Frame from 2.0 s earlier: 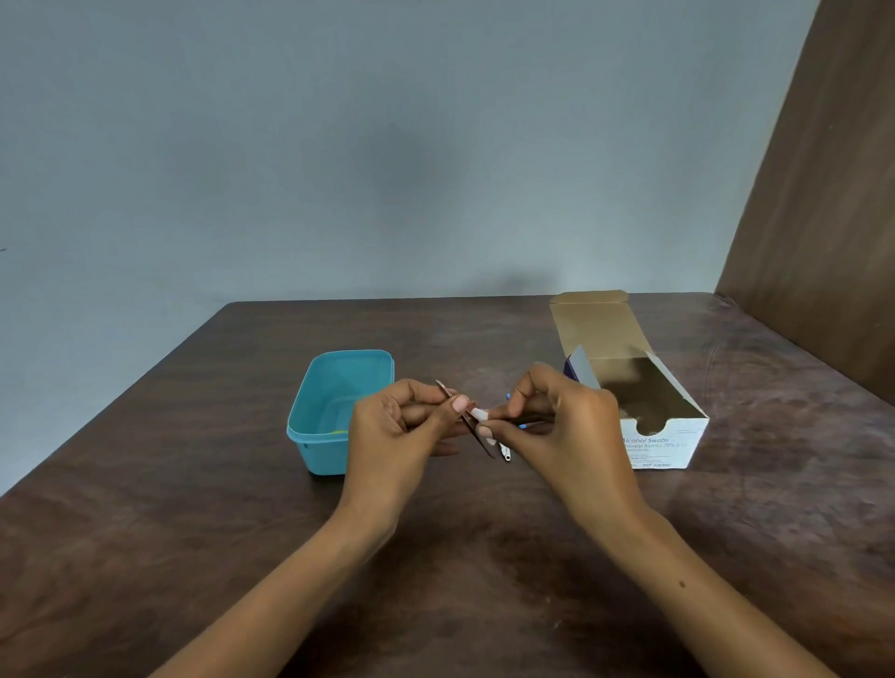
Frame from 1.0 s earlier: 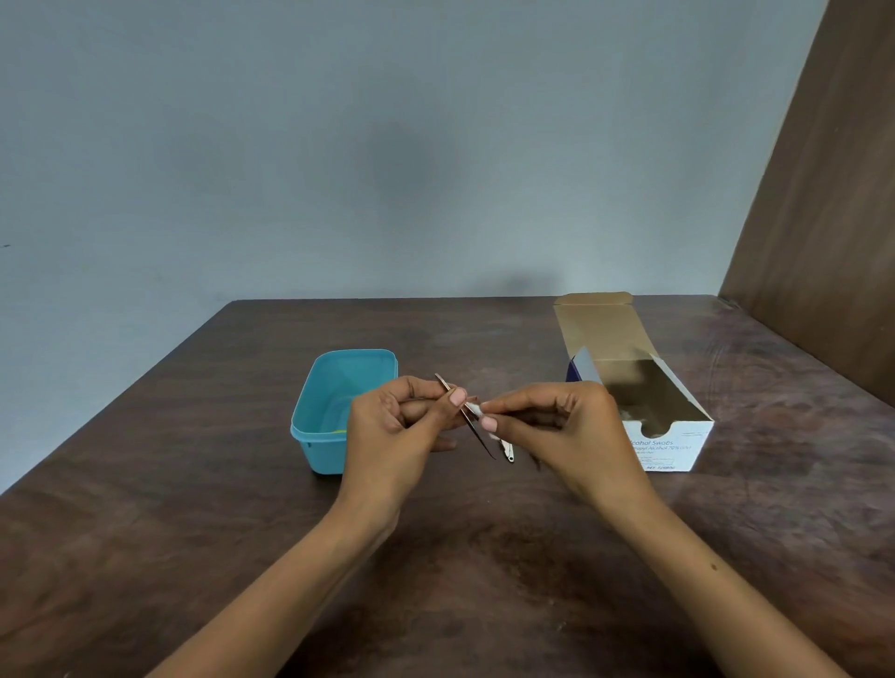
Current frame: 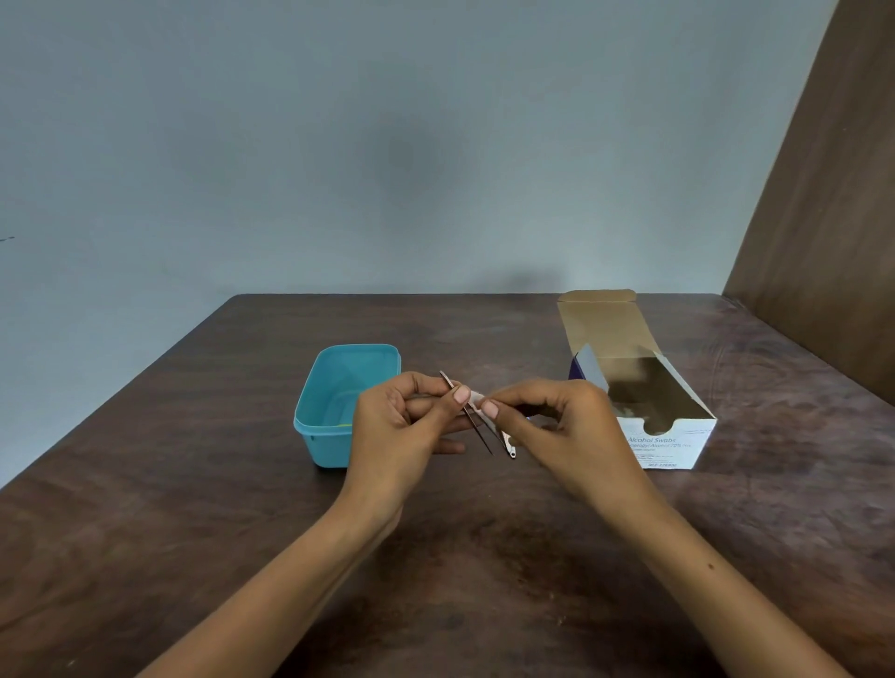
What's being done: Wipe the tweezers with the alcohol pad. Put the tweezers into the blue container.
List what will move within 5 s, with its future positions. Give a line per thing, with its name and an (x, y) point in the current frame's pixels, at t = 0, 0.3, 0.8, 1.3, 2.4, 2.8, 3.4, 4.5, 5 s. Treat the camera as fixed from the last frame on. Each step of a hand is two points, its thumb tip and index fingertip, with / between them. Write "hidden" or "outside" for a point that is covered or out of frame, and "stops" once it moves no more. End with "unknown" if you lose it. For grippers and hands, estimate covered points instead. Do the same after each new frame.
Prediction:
metal tweezers: (467, 411) (469, 414) (475, 419) (465, 406) (451, 384) (372, 354) (405, 395) (399, 424) (399, 424)
white alcohol pad: (478, 401) (485, 415) (483, 422) (505, 431) (488, 417) (495, 401) (487, 412) (523, 399) (527, 406)
silver nail clipper: (509, 445) (509, 445) (509, 445) (509, 445) (509, 445) (509, 445) (509, 445) hidden (502, 469)
left hand: (466, 388)/(462, 391) (468, 390)/(464, 393) (473, 399)/(469, 403) (466, 385)/(464, 387) (428, 355)/(434, 357) (370, 322)/(366, 328) (405, 381)/(410, 383) (491, 450)/(525, 413) (497, 452)/(504, 443)
right hand: (485, 405)/(472, 401) (489, 411)/(473, 398) (480, 424)/(487, 426) (480, 423)/(486, 426) (487, 420)/(497, 403) (498, 406)/(500, 398) (487, 414)/(487, 404) (526, 390)/(526, 390) (537, 392)/(539, 391)

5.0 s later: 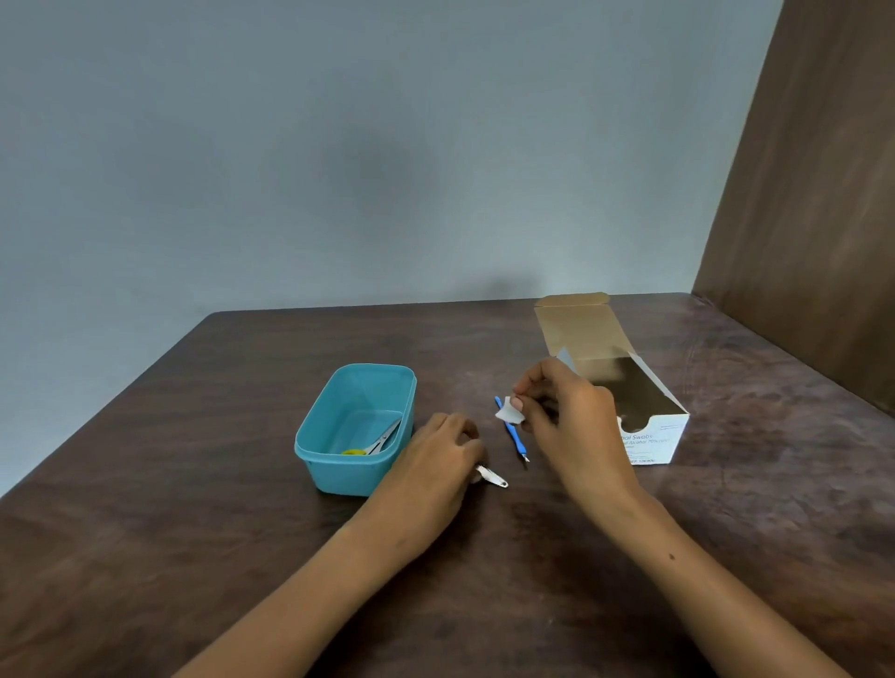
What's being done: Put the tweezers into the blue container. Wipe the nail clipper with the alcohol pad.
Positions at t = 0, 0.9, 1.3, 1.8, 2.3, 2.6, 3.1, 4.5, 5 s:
white alcohol pad: (509, 412) (483, 404) (486, 402) (468, 402) (477, 392) (483, 404) (475, 399) (490, 429) (486, 424)
silver nail clipper: (488, 475) (471, 398) (474, 405) (467, 402) (468, 407) (473, 410) (468, 394) (477, 421) (471, 406)
left hand: (483, 459)/(489, 450) (485, 419)/(475, 398) (483, 424)/(480, 396) (474, 422)/(471, 393) (475, 422)/(452, 397) (476, 421)/(451, 396) (473, 415)/(446, 393) (463, 408)/(469, 408) (480, 415)/(482, 398)
right hand: (518, 398)/(520, 397) (487, 410)/(482, 398) (493, 406)/(477, 381) (480, 417)/(476, 397) (486, 406)/(481, 386) (490, 409)/(491, 401) (496, 405)/(483, 393) (484, 429)/(488, 405) (488, 415)/(486, 401)

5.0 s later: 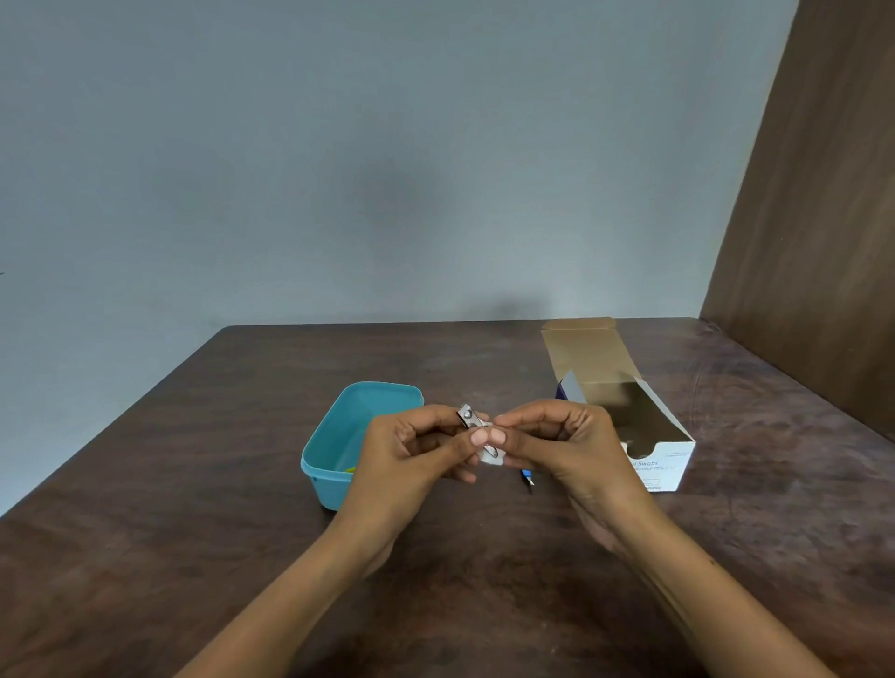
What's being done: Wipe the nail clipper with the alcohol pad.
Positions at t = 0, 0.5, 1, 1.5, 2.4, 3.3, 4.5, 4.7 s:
white alcohol pad: (491, 446) (499, 407) (481, 414) (478, 425) (482, 449) (481, 431) (496, 406) (502, 405)
silver nail clipper: (477, 428) (464, 417) (471, 417) (482, 414) (481, 428) (485, 448) (487, 425) (493, 424)
left hand: (485, 437)/(488, 420) (474, 417)/(481, 411) (478, 427)/(491, 425) (486, 447)/(506, 427) (492, 461)/(511, 442) (485, 458)/(491, 442) (480, 440)/(492, 429) (486, 447)/(497, 435)
right hand: (493, 437)/(491, 423) (509, 407)/(503, 389) (491, 429)/(486, 411) (494, 434)/(483, 420) (493, 454)/(484, 450) (494, 441)/(485, 428) (515, 416)/(501, 400) (520, 413)/(502, 400)

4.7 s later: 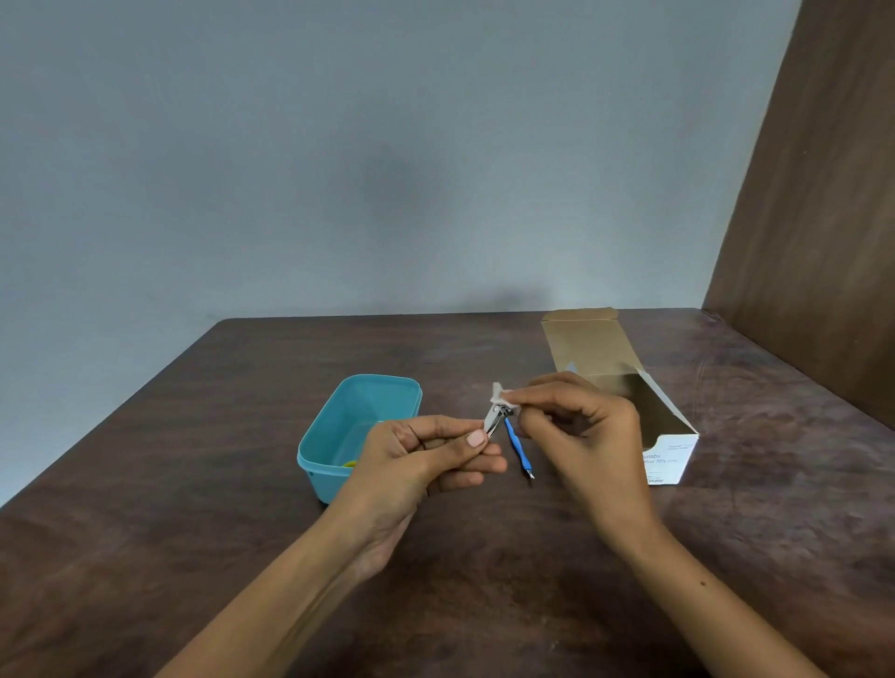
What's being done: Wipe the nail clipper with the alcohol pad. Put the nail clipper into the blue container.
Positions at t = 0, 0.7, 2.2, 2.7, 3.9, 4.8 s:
white alcohol pad: (502, 398) (504, 399) (477, 417) (505, 406) (517, 409) (509, 420)
silver nail clipper: (492, 418) (489, 426) (474, 419) (472, 414) hidden (378, 457)
blue cuticle pusher: (516, 443) (516, 443) (516, 443) (516, 443) (516, 443) (492, 457)
left hand: (485, 441)/(497, 429) (496, 439)/(505, 438) (470, 417)/(500, 428) (470, 415)/(493, 418) (435, 405)/(435, 417) (498, 487)/(496, 482)
right hand: (520, 406)/(502, 393) (521, 409)/(507, 394) (491, 429)/(478, 419) (512, 396)/(512, 393) (526, 401)/(526, 402) (515, 421)/(506, 414)

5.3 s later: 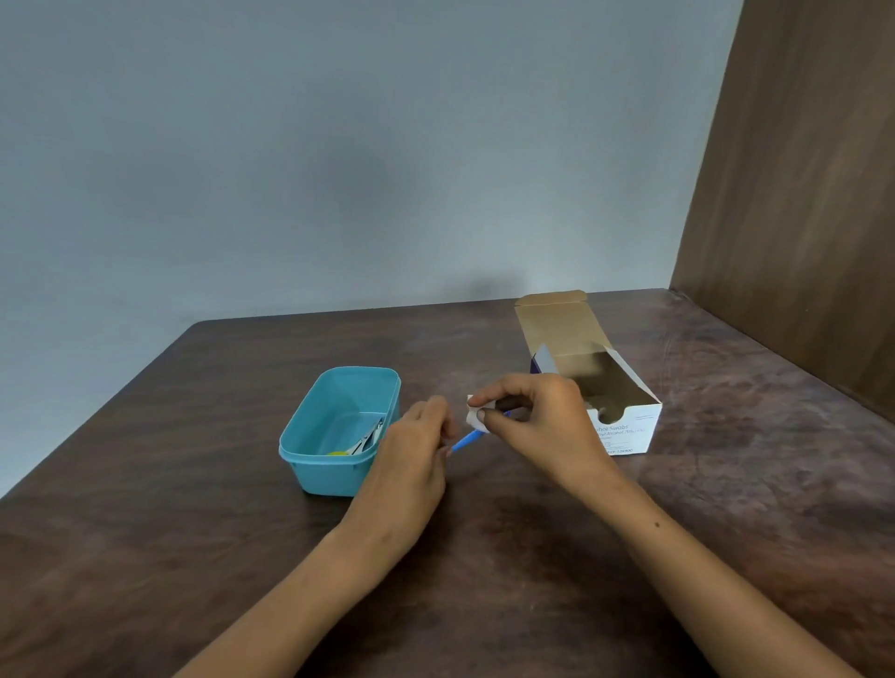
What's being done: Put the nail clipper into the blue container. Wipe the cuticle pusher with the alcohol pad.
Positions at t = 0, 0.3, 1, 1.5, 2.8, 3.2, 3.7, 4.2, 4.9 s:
white alcohol pad: (478, 415) (457, 423) (478, 400) (469, 403) (467, 388) (485, 372) (492, 372) (501, 369) (500, 372)
blue cuticle pusher: (473, 436) (473, 408) (476, 398) (477, 401) (468, 412) (465, 415) (464, 417) (465, 414) (476, 418)
left hand: (442, 444)/(455, 439) (438, 423)/(443, 409) (456, 411)/(460, 400) (438, 403)/(454, 401) (479, 439)/(475, 433) (466, 431)/(477, 427) (458, 431)/(472, 422) (454, 434)/(464, 422) (468, 438)/(471, 444)
right hand: (478, 412)/(470, 401) (458, 430)/(450, 411) (471, 405)/(466, 397) (465, 414)/(464, 397) (466, 392)/(462, 380) (483, 373)/(479, 366) (487, 376)/(483, 371) (496, 370)/(490, 365) (495, 374)/(489, 374)

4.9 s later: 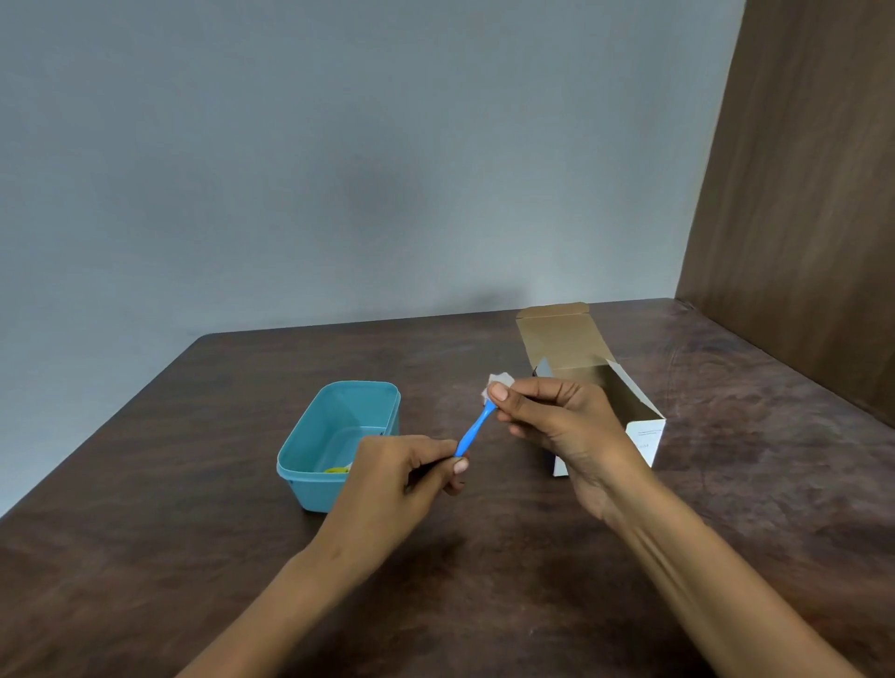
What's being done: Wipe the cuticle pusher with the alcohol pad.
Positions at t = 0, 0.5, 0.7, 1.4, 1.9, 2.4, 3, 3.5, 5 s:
white alcohol pad: (498, 387) (504, 375) (478, 398) (476, 392) (488, 382) (474, 406) (448, 432) (459, 450) (457, 433)
blue cuticle pusher: (470, 436) (455, 414) (459, 419) (469, 428) (473, 427) (478, 415) (457, 458) (468, 466) (471, 453)
left hand: (466, 454)/(470, 460) (450, 439)/(465, 431) (457, 445)/(469, 430) (464, 442)/(491, 455) (470, 436)/(500, 460) (456, 424)/(468, 412) (435, 407)/(448, 398) (437, 413)/(454, 401) (437, 410)/(459, 399)
right hand: (492, 389)/(487, 389) (507, 371)/(500, 373) (479, 399)/(471, 394) (476, 396)/(459, 399) (486, 385)/(464, 392) (467, 405)/(459, 403) (443, 426)/(426, 441) (455, 453)/(440, 464) (447, 424)/(434, 431)

